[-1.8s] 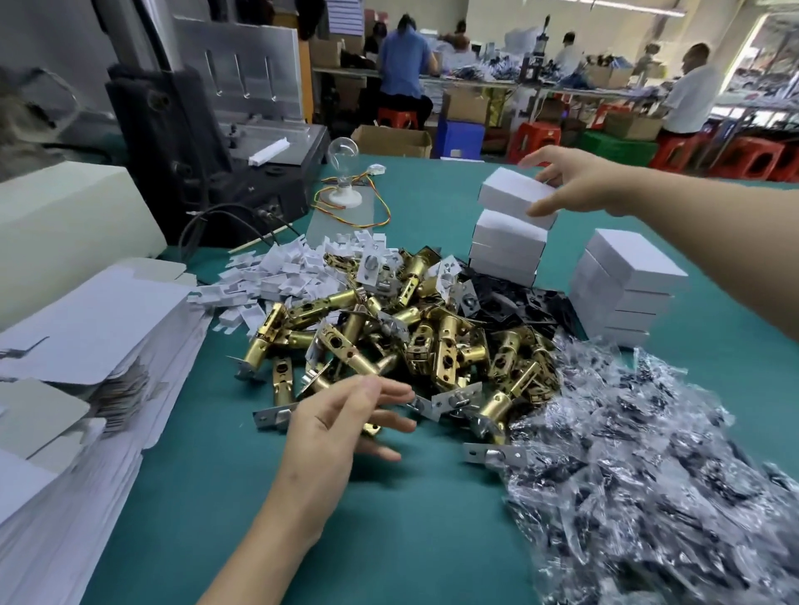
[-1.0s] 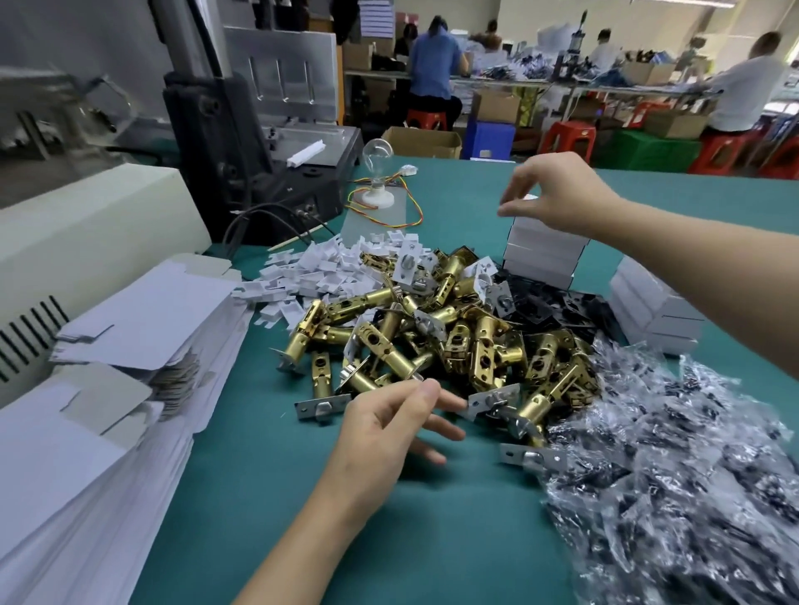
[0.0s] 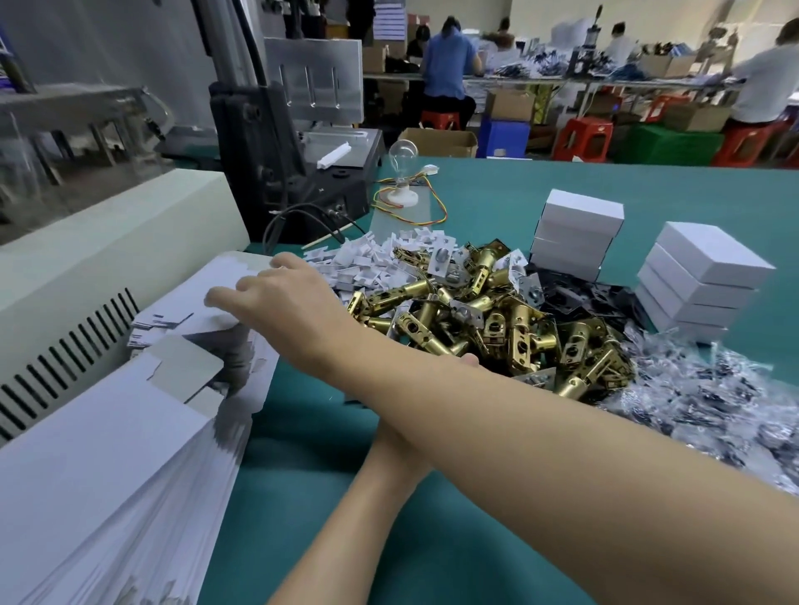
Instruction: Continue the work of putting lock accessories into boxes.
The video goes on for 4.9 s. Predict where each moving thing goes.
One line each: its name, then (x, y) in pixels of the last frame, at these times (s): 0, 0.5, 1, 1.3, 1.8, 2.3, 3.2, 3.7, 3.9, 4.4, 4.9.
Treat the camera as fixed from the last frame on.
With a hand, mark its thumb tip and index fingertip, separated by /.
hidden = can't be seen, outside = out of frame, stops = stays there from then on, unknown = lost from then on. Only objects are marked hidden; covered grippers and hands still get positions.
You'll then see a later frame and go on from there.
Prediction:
white folding paper box: (94, 455) (412, 254) (473, 379) (494, 387) (494, 378) (498, 388) (501, 395) (504, 415) (505, 417) (511, 417) (515, 435)
right hand: (278, 300)/(212, 294) (489, 238)/(553, 157) (506, 350)/(505, 312) (522, 356)/(521, 330) (538, 337)/(556, 295) (527, 340)/(513, 333) (516, 351)/(517, 304) (519, 352)/(508, 338) (516, 351)/(507, 338) (520, 349)/(514, 306) (523, 351)/(510, 332)

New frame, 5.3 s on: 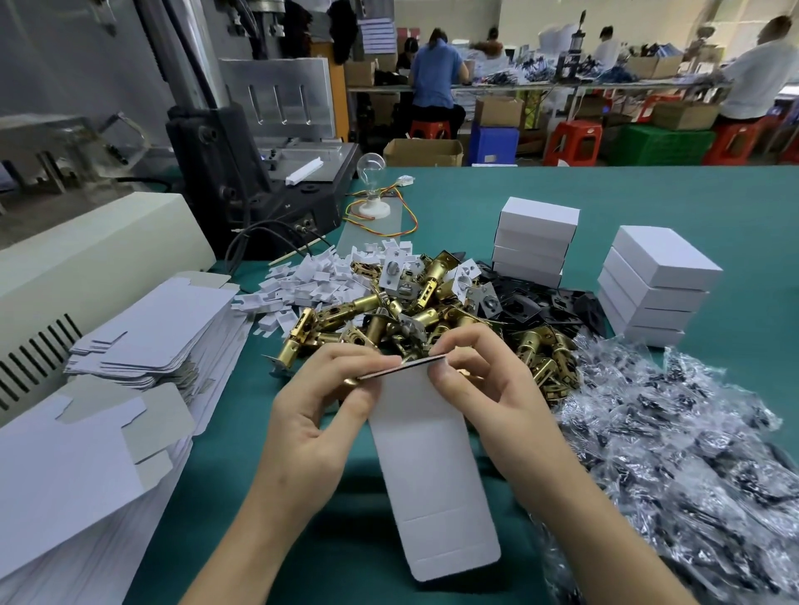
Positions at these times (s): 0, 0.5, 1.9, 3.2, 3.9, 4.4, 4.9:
white folding paper box: (427, 455) (437, 471) (436, 482) (385, 388) (433, 441) (441, 444) (432, 438)
brass door latch: hidden hidden hidden (431, 278) (431, 278) (424, 290) (421, 256)
left hand: (370, 378)/(394, 353) (375, 378)/(405, 359) (382, 377)/(403, 379) (357, 375)/(362, 416) (428, 457)/(424, 419) (427, 459)/(427, 419) (424, 450)/(423, 417)
right hand: (432, 367)/(430, 356) (415, 381)/(411, 356) (412, 390)/(404, 370) (391, 424)/(395, 369) (452, 301)/(447, 297) (428, 304)/(404, 301) (413, 268)/(412, 244)

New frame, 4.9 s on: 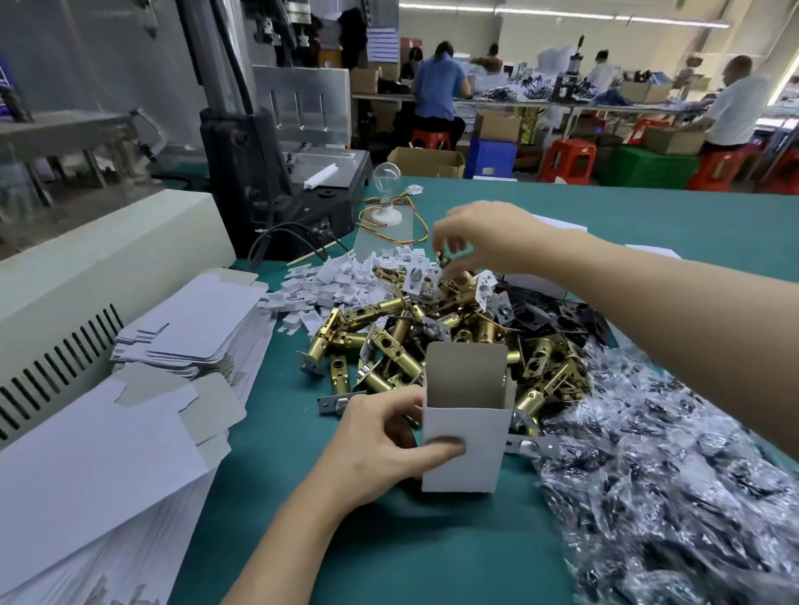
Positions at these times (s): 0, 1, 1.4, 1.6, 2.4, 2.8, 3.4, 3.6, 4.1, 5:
white folding paper box: (464, 430) (449, 414) (447, 415) (450, 416) (467, 424) (469, 426) (469, 426) (470, 424) (467, 421) (461, 427)
brass door latch: (447, 264) (459, 355) (470, 369) (471, 376) (471, 401) (473, 404) (475, 406) (477, 404) (471, 400) hidden
small white plastic piece: hidden hidden hidden hidden hidden hidden hidden (326, 269) (393, 202) (455, 378)
left hand: (458, 442)/(455, 411) (456, 424)/(436, 399) (464, 425)/(431, 409) (464, 428)/(429, 417) (466, 464)/(462, 423) (463, 462)/(460, 429) (465, 464)/(459, 425) (463, 461)/(458, 423) (463, 459)/(462, 418) (468, 460)/(465, 416)
right hand: (440, 275)/(439, 253) (451, 287)/(496, 309) (447, 368)/(494, 375) (441, 375)/(488, 385) (373, 264)/(372, 275) (354, 293)/(352, 293) (349, 297)/(349, 305) (344, 279)/(334, 280) (394, 204)/(390, 192) (455, 361)/(456, 357)

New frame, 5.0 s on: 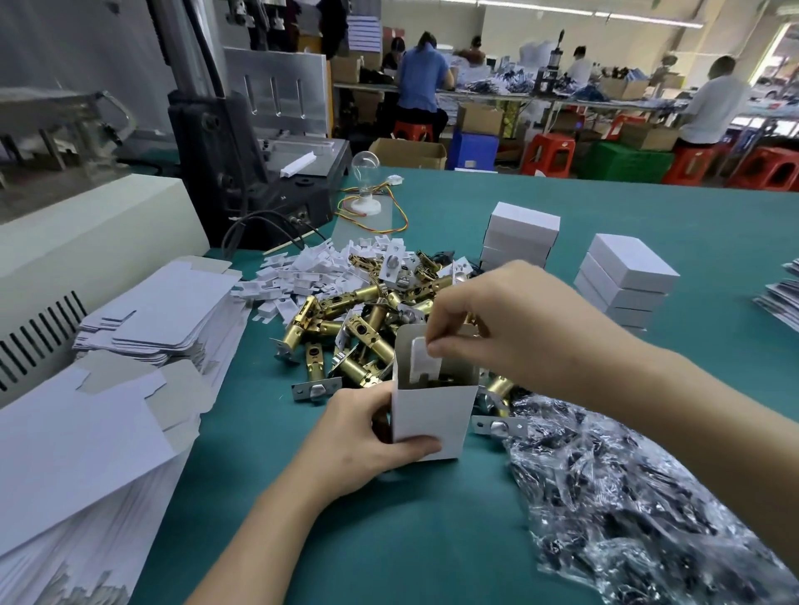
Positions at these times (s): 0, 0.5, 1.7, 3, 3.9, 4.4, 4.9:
small white plastic piece: (424, 359) (406, 377) hidden hidden hidden hidden hidden
black strike plate: hidden hidden (507, 301) (418, 361) hidden hidden hidden
small clear bag of screws: hidden hidden hidden hidden hidden (536, 399) (449, 326)
right hand: (425, 342)/(426, 338) (411, 357)/(403, 361) (508, 312)/(531, 308) (413, 360)/(434, 368) (523, 392)/(526, 392) (516, 372)/(522, 379) (465, 298)/(465, 307)

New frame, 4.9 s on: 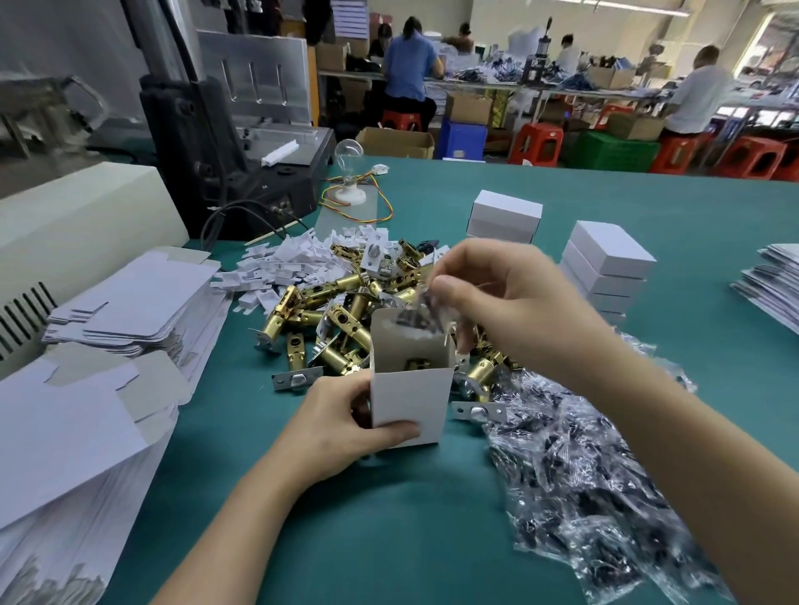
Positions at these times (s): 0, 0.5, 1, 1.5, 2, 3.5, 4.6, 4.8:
white folding paper box: (411, 389) (405, 400) (407, 387) (402, 370) (407, 382) (409, 386) (412, 393) (412, 394)
left hand: (419, 428)/(418, 381) (419, 427)/(409, 397) (404, 385)/(391, 355) (393, 365)/(368, 312) (365, 346)/(383, 351) (387, 358)/(386, 347) (389, 357)/(401, 342) (390, 366)/(399, 344)
right hand: (440, 283)/(439, 292) (381, 345)/(376, 357) (407, 334)/(394, 329) (424, 344)/(430, 308) (440, 336)/(425, 347) (426, 357)/(418, 328) (438, 355)/(412, 337) (432, 362)/(412, 333)

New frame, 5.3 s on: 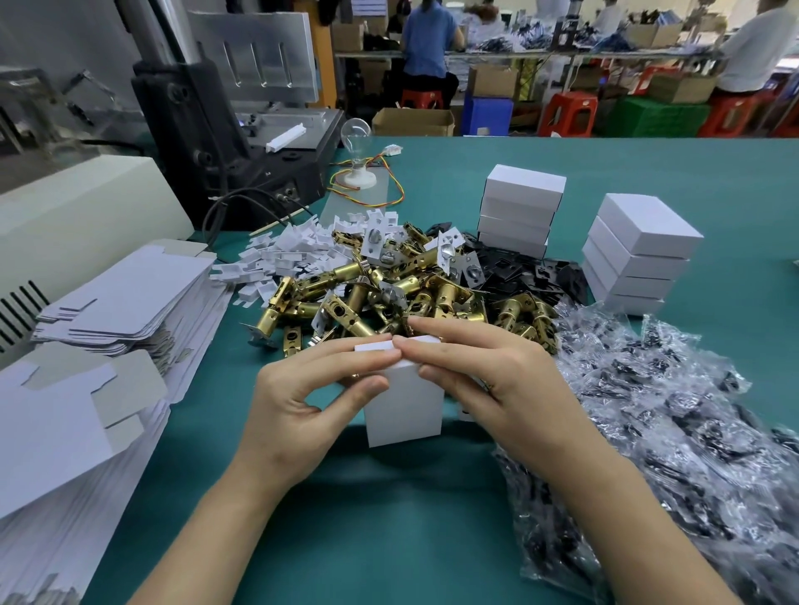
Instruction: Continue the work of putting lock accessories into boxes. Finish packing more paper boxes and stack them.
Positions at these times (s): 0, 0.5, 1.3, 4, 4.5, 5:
white folding paper box: (403, 397) (401, 390) (352, 349) (640, 200) stops
flat white box blank: (56, 424) (56, 424) (56, 424) outside (363, 397) (333, 387)
left hand: (381, 373)/(388, 343) (395, 393)/(378, 309) (348, 336)/(345, 318) unknown
right hand: (422, 361)/(401, 332) (428, 359)/(403, 333) (350, 410)/(400, 294) (132, 242)/(148, 263) (360, 252)/(362, 267) (329, 372)/(368, 316)

